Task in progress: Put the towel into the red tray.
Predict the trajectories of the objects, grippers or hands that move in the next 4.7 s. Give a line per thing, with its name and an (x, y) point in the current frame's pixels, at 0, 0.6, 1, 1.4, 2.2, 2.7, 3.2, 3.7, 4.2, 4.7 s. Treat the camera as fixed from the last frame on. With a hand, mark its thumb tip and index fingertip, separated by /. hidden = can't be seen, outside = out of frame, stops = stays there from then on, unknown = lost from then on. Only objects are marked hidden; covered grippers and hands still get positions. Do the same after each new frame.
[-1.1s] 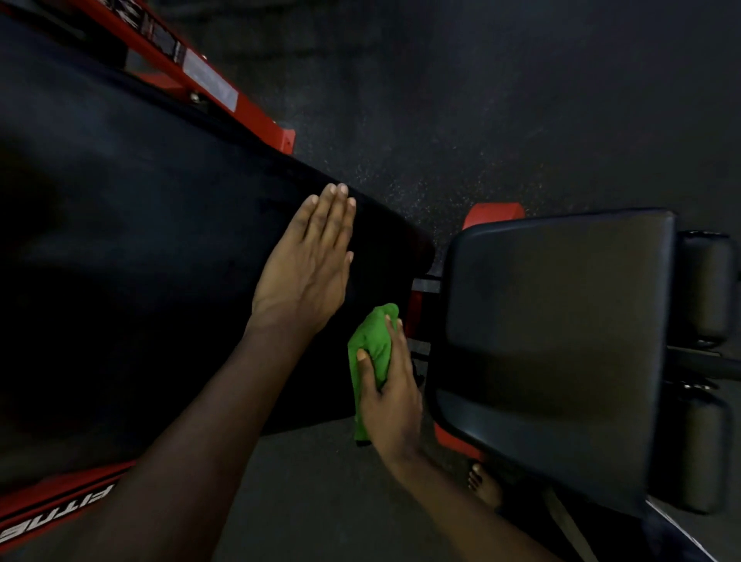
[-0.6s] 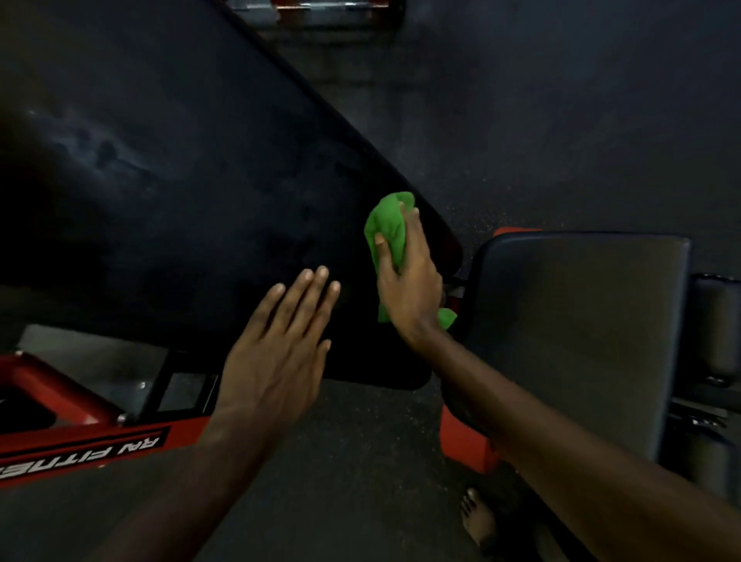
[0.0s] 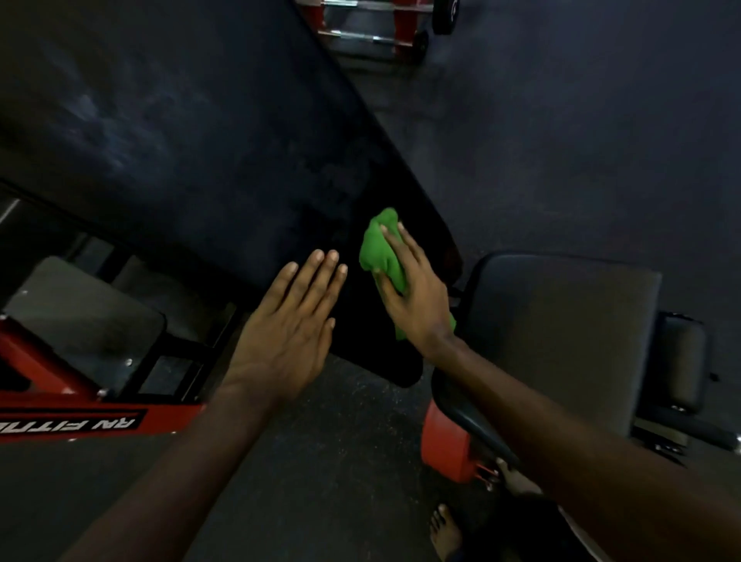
green towel: (386, 255) (443, 83) hidden hidden hidden hidden hidden hidden outside outside
left hand: (330, 314)/(332, 260) outside unknown
right hand: (382, 272)/(390, 229) outside unknown

